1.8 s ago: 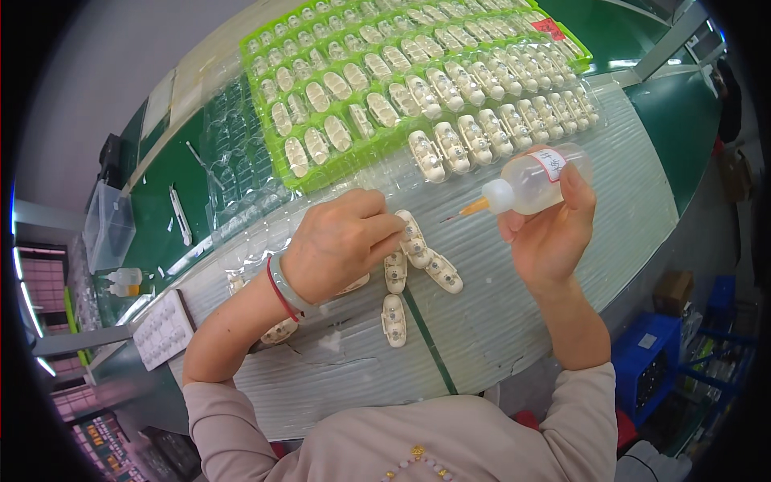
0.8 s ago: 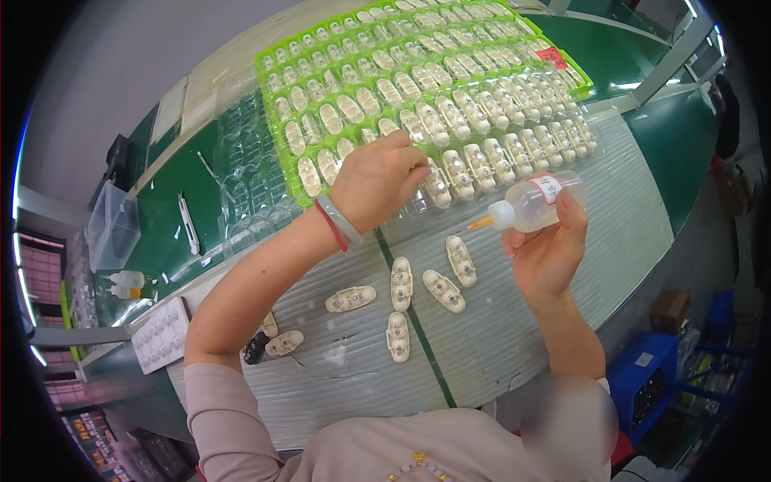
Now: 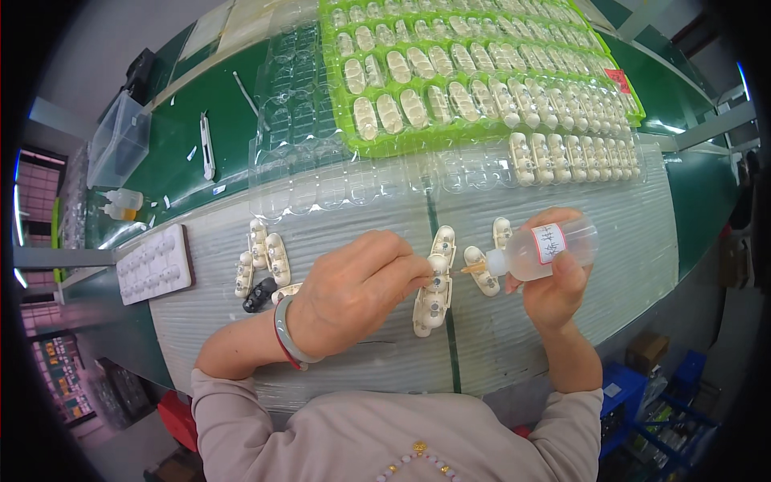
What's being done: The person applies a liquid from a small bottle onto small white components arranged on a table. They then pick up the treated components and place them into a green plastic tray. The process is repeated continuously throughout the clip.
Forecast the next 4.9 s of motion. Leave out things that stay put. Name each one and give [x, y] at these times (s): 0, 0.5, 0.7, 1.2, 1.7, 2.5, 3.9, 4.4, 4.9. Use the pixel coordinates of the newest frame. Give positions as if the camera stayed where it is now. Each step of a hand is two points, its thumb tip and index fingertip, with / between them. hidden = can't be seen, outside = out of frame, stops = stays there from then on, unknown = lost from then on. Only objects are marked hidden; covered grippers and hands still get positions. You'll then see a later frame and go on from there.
clear squeeze bottle with needle tip: [545, 249] [538, 249] [537, 253] [545, 257] [535, 259] [537, 267] [606, 215] [626, 217] [624, 213]
white oval component: [436, 289] [436, 291] [436, 292] [435, 288] [435, 288] [424, 278] [466, 260] [553, 260] [553, 260]
left hand: [410, 281]/[424, 269] [412, 284]/[423, 271] [412, 285]/[422, 272] [410, 279]/[420, 267] [410, 281]/[420, 270] [402, 268]/[409, 256] [440, 257]/[447, 248] [520, 227]/[513, 219] [515, 149]/[514, 138]
right hand: [554, 254]/[542, 220] [539, 258]/[537, 222] [547, 260]/[537, 224] [556, 265]/[543, 225] [540, 270]/[532, 227] [539, 280]/[532, 233] [644, 212]/[611, 188] [662, 218]/[631, 185] [657, 214]/[629, 183]

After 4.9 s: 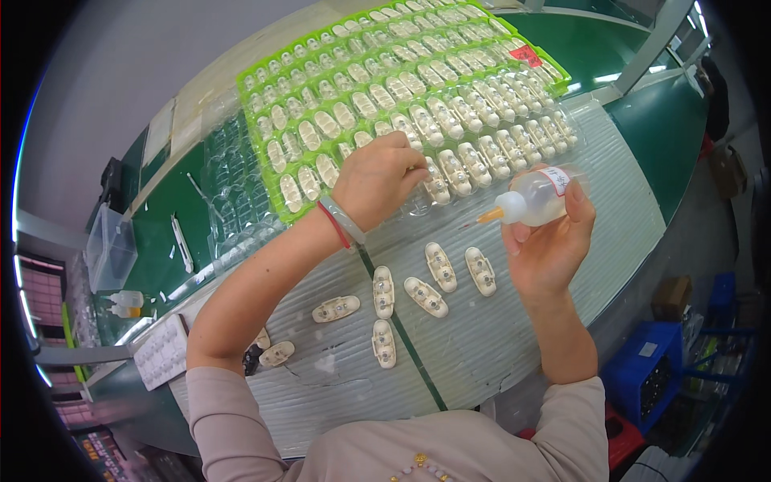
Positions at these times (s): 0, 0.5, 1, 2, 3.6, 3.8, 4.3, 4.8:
clear squeeze bottle with needle tip: [540, 196] [468, 260] [457, 275] [461, 279] [457, 285] [456, 285] [451, 293] [445, 293]
white oval component: [435, 181] [376, 327] [374, 329] [375, 327] [366, 321] [366, 322] [359, 320] [358, 320]
left hand: [423, 175]/[420, 165] [351, 329]/[354, 319] [353, 331]/[356, 321] [353, 327]/[351, 317] [343, 323]/[341, 313] [343, 324]/[340, 313] [337, 321]/[336, 313] [336, 323]/[334, 314]
right hand: [579, 181]/[536, 164] [488, 258]/[458, 234] [460, 283]/[453, 243] [460, 287]/[454, 243] [453, 300]/[452, 253] [454, 299]/[451, 252] [446, 310]/[447, 257] [441, 307]/[439, 262]

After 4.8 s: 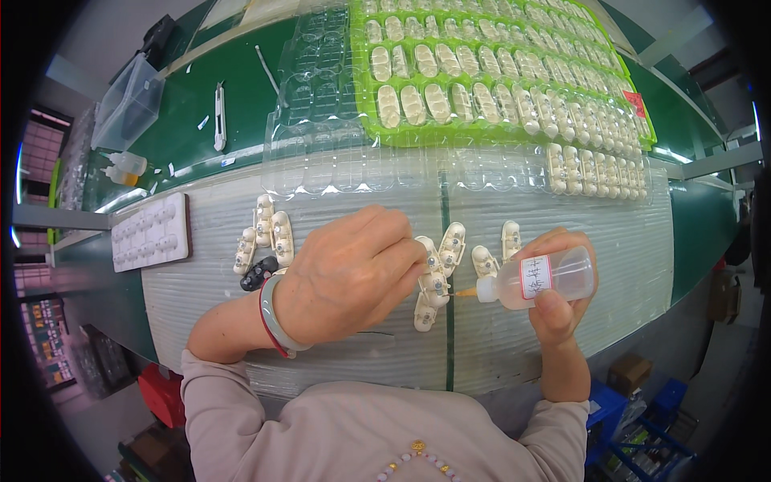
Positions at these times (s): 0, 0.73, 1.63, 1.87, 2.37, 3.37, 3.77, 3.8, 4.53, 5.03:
clear squeeze bottle with needle tip: [541, 277] [632, 212] [634, 209] [630, 210] [625, 208] [559, 241] [556, 248] stops
white oval component: [432, 272] [558, 256] [491, 225] [470, 216] stops
white oval component: [555, 167] [555, 167] [555, 167] [552, 168] [550, 167] [459, 289] [455, 288] [455, 288] [454, 284] [454, 281]
left hand: [407, 266]/[416, 257] [554, 242]/[553, 237] [512, 224]/[506, 219] [552, 162]/[547, 155] [549, 158]/[543, 152] [426, 292]/[453, 274] [421, 292]/[449, 273] [421, 292]/[448, 273] [427, 277]/[440, 267] [425, 274]/[438, 263]
right hand: [534, 290]/[544, 246] [660, 212]/[641, 199] [659, 212]/[643, 201] [656, 213]/[641, 202] [651, 211]/[637, 201] [576, 243]/[553, 217] [565, 253]/[555, 222] [563, 255]/[556, 223] [568, 252]/[551, 223] [573, 252]/[553, 222]

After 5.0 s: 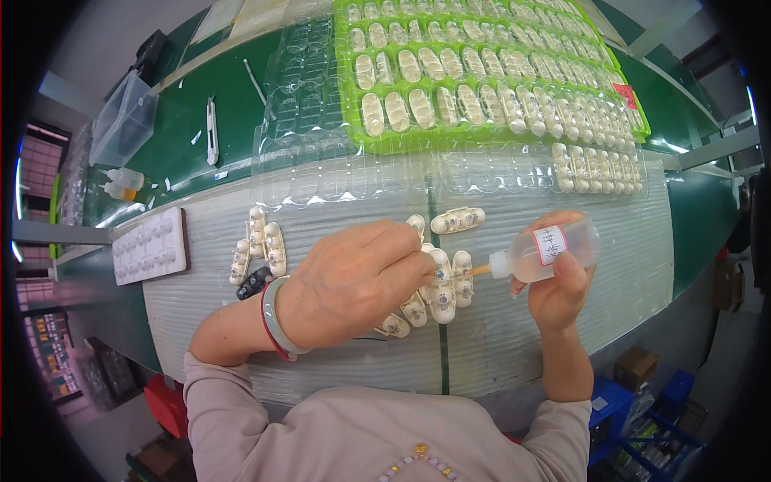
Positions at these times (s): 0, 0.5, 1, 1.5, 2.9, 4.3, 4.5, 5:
clear squeeze bottle with needle tip: [548, 249] [540, 259] [537, 260] [533, 266] [651, 219] [543, 255] [533, 261] [539, 263]
white oval component: [441, 286] [434, 279] [433, 280] [429, 276] [504, 286] stops
white oval component: [563, 167] [563, 167] [563, 167] [563, 167] [563, 170] [424, 300] stops
left hand: [411, 280]/[422, 269] [406, 273]/[413, 264] [402, 275]/[409, 266] [398, 272]/[402, 264] [556, 157]/[549, 151] [404, 288]/[417, 280] [405, 286]/[417, 280] [401, 283]/[410, 277]
right hand: [561, 252]/[541, 222] [548, 265]/[535, 229] [546, 264]/[532, 229] [535, 276]/[531, 236] [681, 226]/[664, 212] [555, 258]/[538, 226] [542, 269]/[532, 230] [545, 272]/[539, 231]

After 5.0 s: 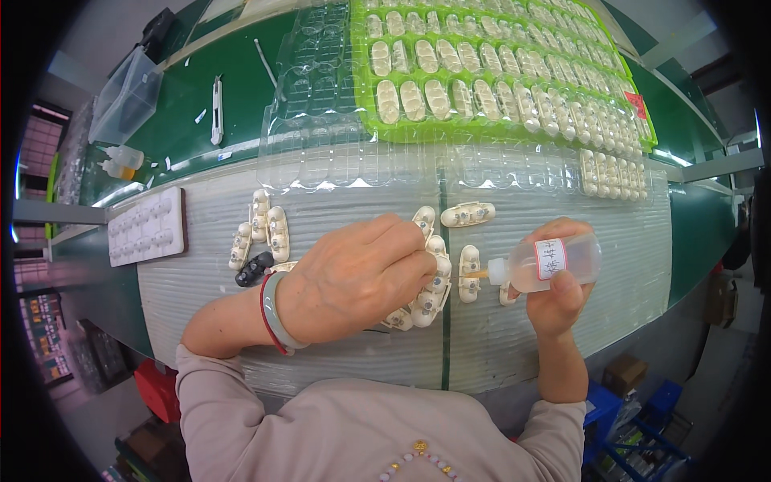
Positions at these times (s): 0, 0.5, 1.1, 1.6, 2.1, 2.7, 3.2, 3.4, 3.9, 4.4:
clear squeeze bottle with needle tip: [549, 261] [535, 265] [539, 273] [521, 275] [520, 281] [588, 251] [653, 244] [655, 244] [637, 230] [633, 223]
white oval component: [431, 292] [431, 295] [425, 285] [422, 286] [421, 285] [437, 275] [534, 286] [529, 294] stops
white oval component: [526, 108] [526, 108] [526, 108] [526, 108] [526, 108] [526, 108] [526, 108] [526, 108] [455, 95] [449, 89]
left hand: [410, 275]/[420, 269] [409, 279]/[419, 273] [397, 269]/[409, 263] [398, 270]/[405, 264] [396, 268]/[402, 264] [422, 259]/[426, 253] [533, 280]/[535, 271] [536, 200]/[537, 188] [510, 95]/[504, 91] [506, 94]/[499, 88]
right hand: [556, 271]/[550, 230] [541, 274]/[534, 231] [539, 287]/[536, 238] [521, 285]/[521, 242] [523, 299]/[522, 246] [619, 257]/[587, 221] [682, 253]/[662, 216] [683, 254]/[664, 218] [661, 238]/[641, 209] [650, 226]/[636, 209]

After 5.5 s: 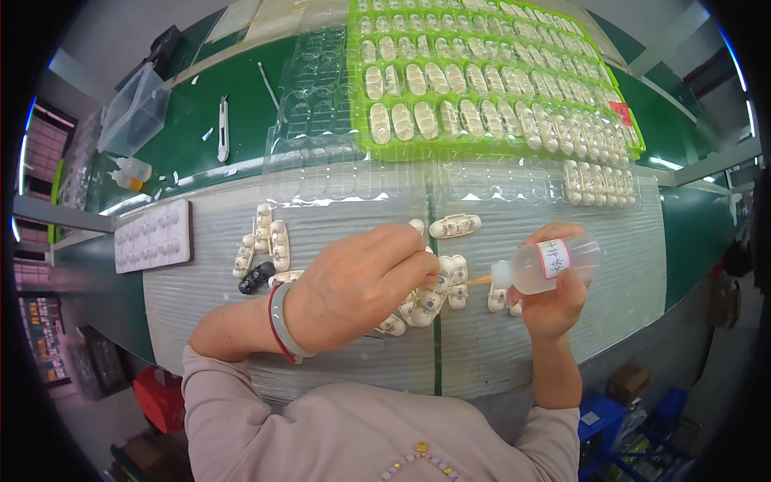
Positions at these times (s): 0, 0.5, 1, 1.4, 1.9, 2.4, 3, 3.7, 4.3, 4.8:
clear squeeze bottle with needle tip: [549, 264] [545, 255] [546, 256] [542, 262] [539, 265] [541, 264] [532, 273] [535, 274] [542, 268] [654, 244]
white oval component: [432, 292] [431, 293] [431, 292] [435, 295] [436, 293] [437, 292] [432, 283] [430, 276] [432, 271] [544, 295]
left hand: [414, 282]/[426, 271] [413, 288]/[426, 274] [415, 286]/[429, 272] [418, 287]/[428, 274] [419, 287]/[432, 274] [415, 285]/[428, 272] [411, 277]/[421, 265] [407, 268]/[415, 258] [410, 260]/[420, 253] [545, 284]/[539, 279]
right hand: [562, 267]/[549, 231] [551, 263]/[543, 227] [556, 262]/[542, 230] [549, 270]/[541, 235] [546, 273]/[542, 233] [542, 271]/[541, 234] [539, 281]/[530, 245] [540, 285]/[533, 241] [547, 278]/[540, 237] [681, 256]/[665, 221]

